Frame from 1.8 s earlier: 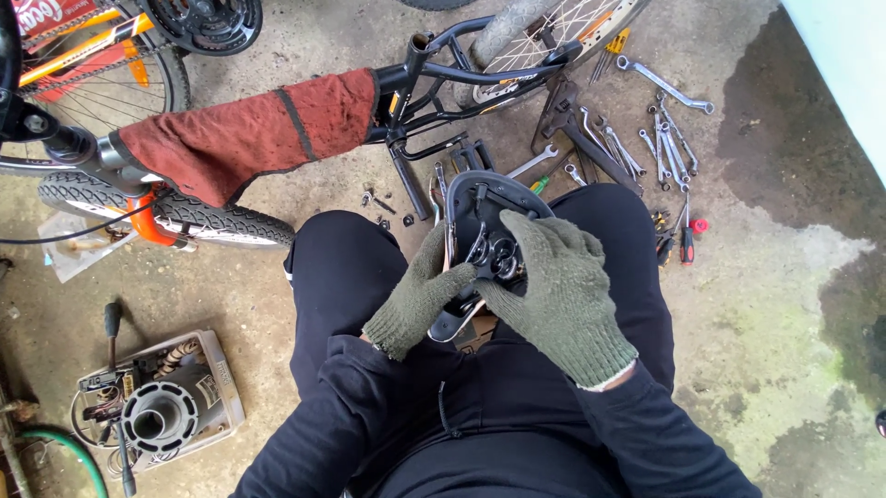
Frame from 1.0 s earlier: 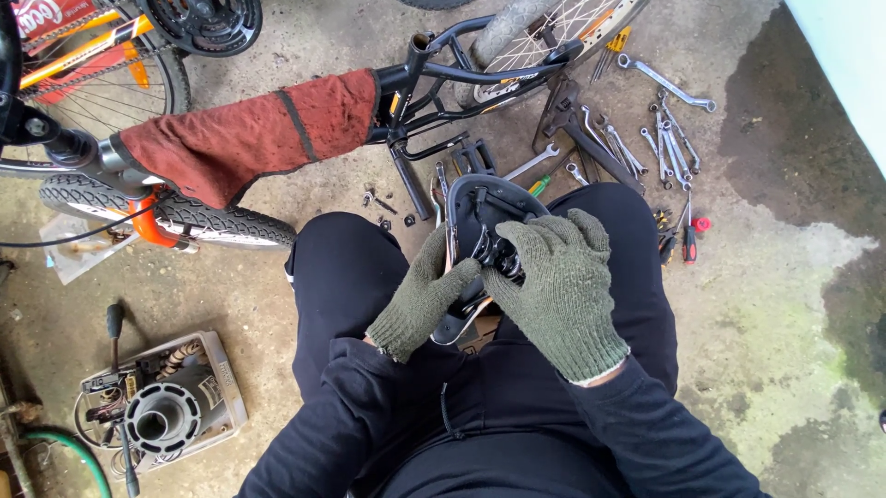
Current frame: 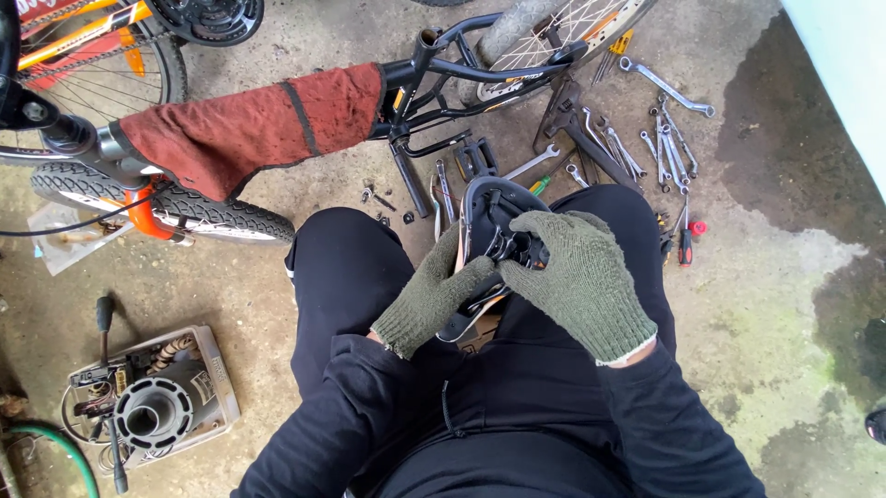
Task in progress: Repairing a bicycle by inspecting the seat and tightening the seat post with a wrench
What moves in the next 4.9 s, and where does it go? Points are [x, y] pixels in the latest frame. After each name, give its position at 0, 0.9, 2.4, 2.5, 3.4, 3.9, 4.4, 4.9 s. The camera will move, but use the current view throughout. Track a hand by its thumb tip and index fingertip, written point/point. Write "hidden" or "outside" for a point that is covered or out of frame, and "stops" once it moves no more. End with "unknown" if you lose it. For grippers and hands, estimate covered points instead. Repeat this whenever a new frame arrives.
black bicycle saddle: [494, 246] [486, 257] [484, 269] [481, 256] [482, 249] [480, 248] [479, 247] [487, 226]
left hand: [497, 266]/[482, 223] [496, 259]/[497, 248] [502, 267]/[495, 272] [479, 255]/[479, 253] [479, 266]/[476, 231] [484, 258]/[478, 228] [456, 248]/[459, 229] [475, 233]/[460, 210]
right hand: [515, 273]/[519, 229] [496, 287]/[500, 247] [519, 279]/[498, 216] [510, 261]/[517, 205] [521, 261]/[516, 229] [517, 274]/[510, 222] [514, 269]/[516, 215] [518, 237]/[518, 193]

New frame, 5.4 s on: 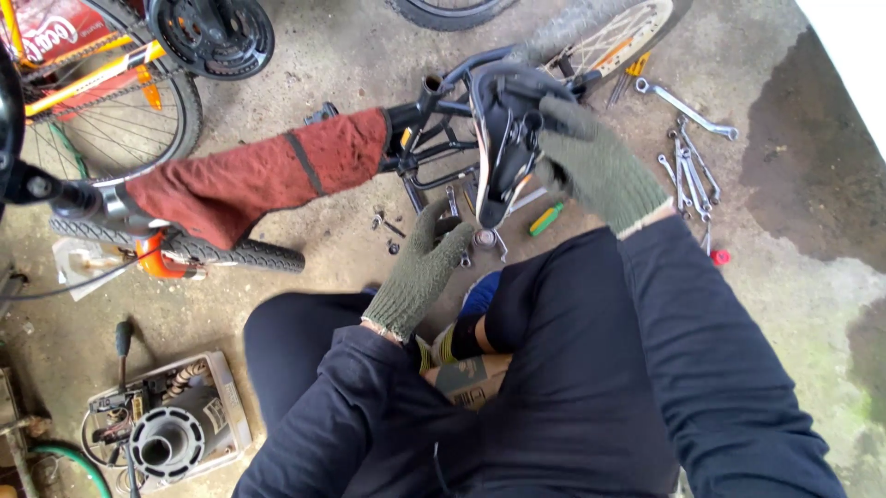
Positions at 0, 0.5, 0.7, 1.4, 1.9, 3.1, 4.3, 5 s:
black bicycle saddle: [512, 131] [496, 88] [493, 89] [492, 89] [492, 87] [487, 90] [532, 76] [532, 76]
left hand: [465, 232]/[457, 201] [472, 272]/[457, 242] [480, 289]/[466, 256] [504, 294]/[495, 246] [517, 282]/[504, 237] [510, 294]/[501, 243] [397, 254]/[386, 216] [408, 269]/[400, 240]
right hand: [546, 140]/[540, 106] [529, 84]/[521, 57] [527, 90]/[517, 59] [510, 111]/[517, 54] [512, 106]/[514, 60] [503, 106]/[512, 58] [437, 279]/[444, 275] [434, 277]/[437, 274]

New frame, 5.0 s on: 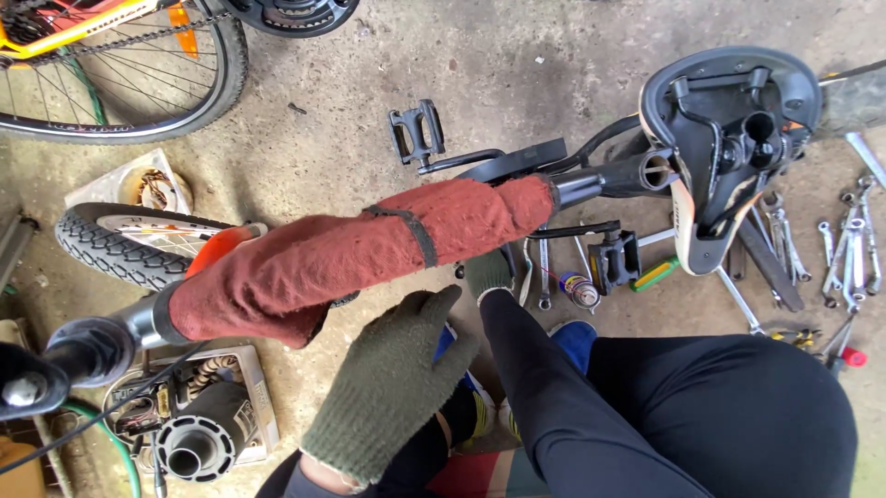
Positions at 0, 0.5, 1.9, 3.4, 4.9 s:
white and teal toothbrush: [527, 271] [527, 271] [527, 271] [477, 353] outside
left hand: [469, 347]/[454, 298] [475, 342]/[456, 290] [452, 263]/[445, 244] [369, 344]/[378, 311] outside/[481, 405]
right hand: [447, 278]/[450, 273] [442, 274]/[449, 276] [465, 293]/[467, 283] [485, 369]/[483, 340] outside/[531, 478]

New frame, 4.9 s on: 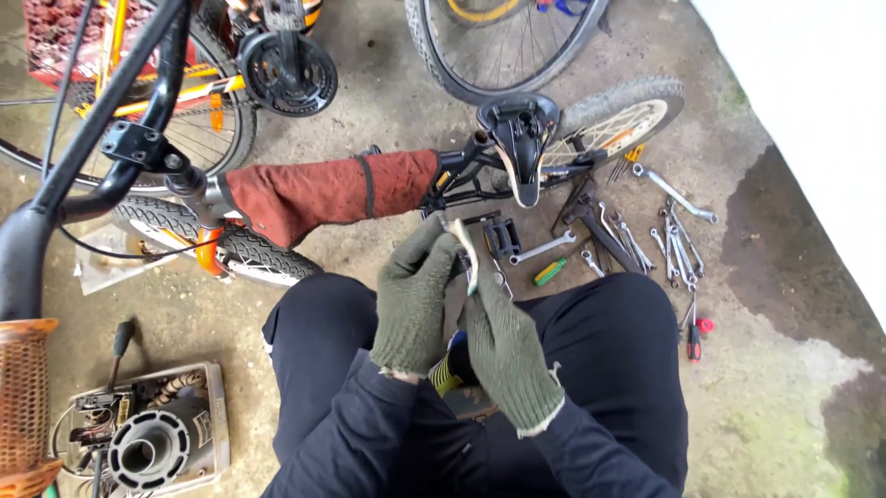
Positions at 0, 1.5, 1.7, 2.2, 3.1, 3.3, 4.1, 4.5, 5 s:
white and teal toothbrush: [469, 260] [493, 247] [495, 254] [500, 247] [482, 257] [485, 249] [481, 244] [489, 246] [497, 250]
small dark bolt with nuts: [447, 225] hidden hidden [482, 210] [457, 211] [463, 209] hidden hidden hidden
left hand: [446, 246]/[449, 218] [475, 236]/[474, 204] [477, 237]/[476, 203] [486, 244]/[485, 208] [461, 240]/[458, 210] [467, 242]/[466, 209] [463, 240]/[461, 207] [474, 243]/[480, 215] [482, 249]/[483, 213]
right hand: [471, 314]/[475, 272] [482, 301]/[500, 243] [487, 308]/[508, 247] [491, 301]/[510, 242] [474, 316]/[493, 253] [479, 305]/[494, 244] [475, 301]/[489, 242] [483, 302]/[496, 245] [488, 305]/[506, 246]

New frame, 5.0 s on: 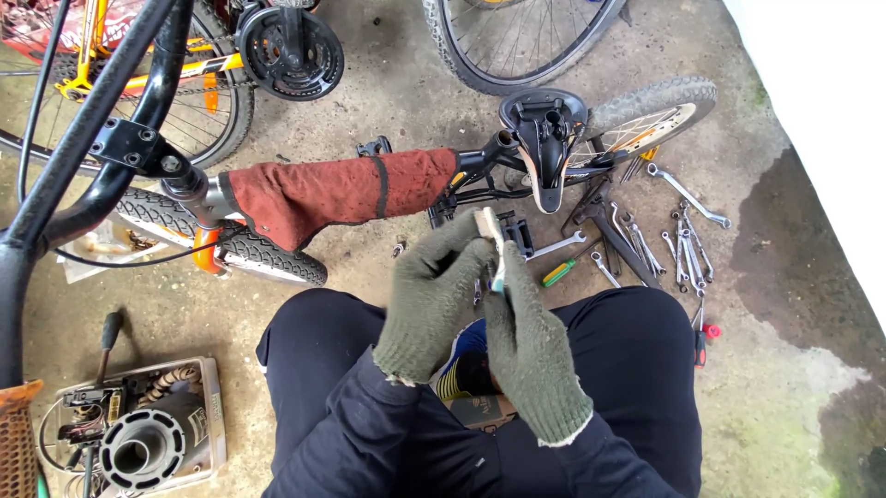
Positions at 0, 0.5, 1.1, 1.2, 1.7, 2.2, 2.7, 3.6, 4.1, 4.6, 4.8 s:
white and teal toothbrush: [498, 253] [479, 262] [481, 261] [483, 248] [478, 251] [475, 265] [485, 270] [488, 258] [483, 246] [474, 265] [478, 258]
left hand: [483, 252]/[484, 215] [456, 242]/[454, 205] [457, 246]/[455, 209] [462, 249]/[459, 211] [458, 249]/[459, 214] [450, 243]/[447, 211] [463, 250]/[461, 215] [466, 255]/[469, 216] [459, 250]/[461, 215] [450, 247]/[448, 211] [456, 250]/[456, 213]
right hand: [488, 312]/[508, 250] [472, 321]/[488, 260] [476, 317]/[491, 255] [476, 308]/[493, 242] [469, 315]/[487, 249] [468, 325]/[483, 261] [473, 326]/[494, 261] [479, 318]/[498, 257] [475, 311]/[494, 245] [467, 326]/[482, 266] [468, 319]/[487, 255]

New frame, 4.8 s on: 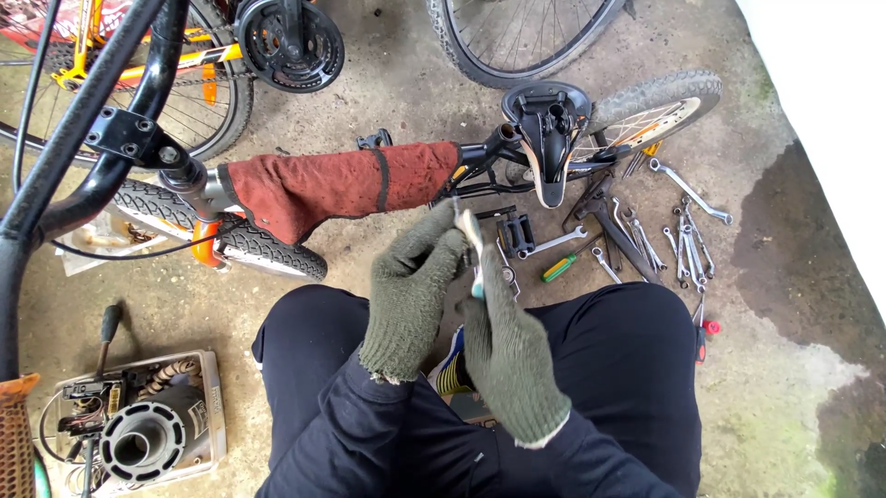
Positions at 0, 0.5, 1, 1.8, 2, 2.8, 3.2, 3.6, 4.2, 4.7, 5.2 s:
white and teal toothbrush: [479, 255] [479, 241] [477, 240] [483, 248] [477, 252] [487, 248] [487, 244] [491, 248] [479, 255] [474, 266] [468, 269]
small dark bolt with nuts: [455, 209] hidden hidden hidden hidden hidden hidden hidden [452, 211] [428, 208] [420, 206]
left hand: [457, 246]/[456, 209] [454, 242]/[453, 208] [453, 241]/[441, 193] [465, 243]/[459, 197] [460, 241]/[449, 196] [467, 247]/[456, 196] [469, 255]/[460, 201] [470, 255]/[461, 201] [460, 243]/[447, 195] [429, 227]/[419, 187] [422, 224]/[416, 186]
right hand: [468, 315]/[488, 251] [469, 308]/[487, 240] [471, 306]/[487, 238] [477, 309]/[493, 244] [474, 312]/[488, 249] [480, 314]/[495, 245] [479, 308]/[493, 243] [481, 311]/[495, 247] [478, 319]/[490, 252] [475, 329]/[481, 268] [474, 327]/[479, 269]

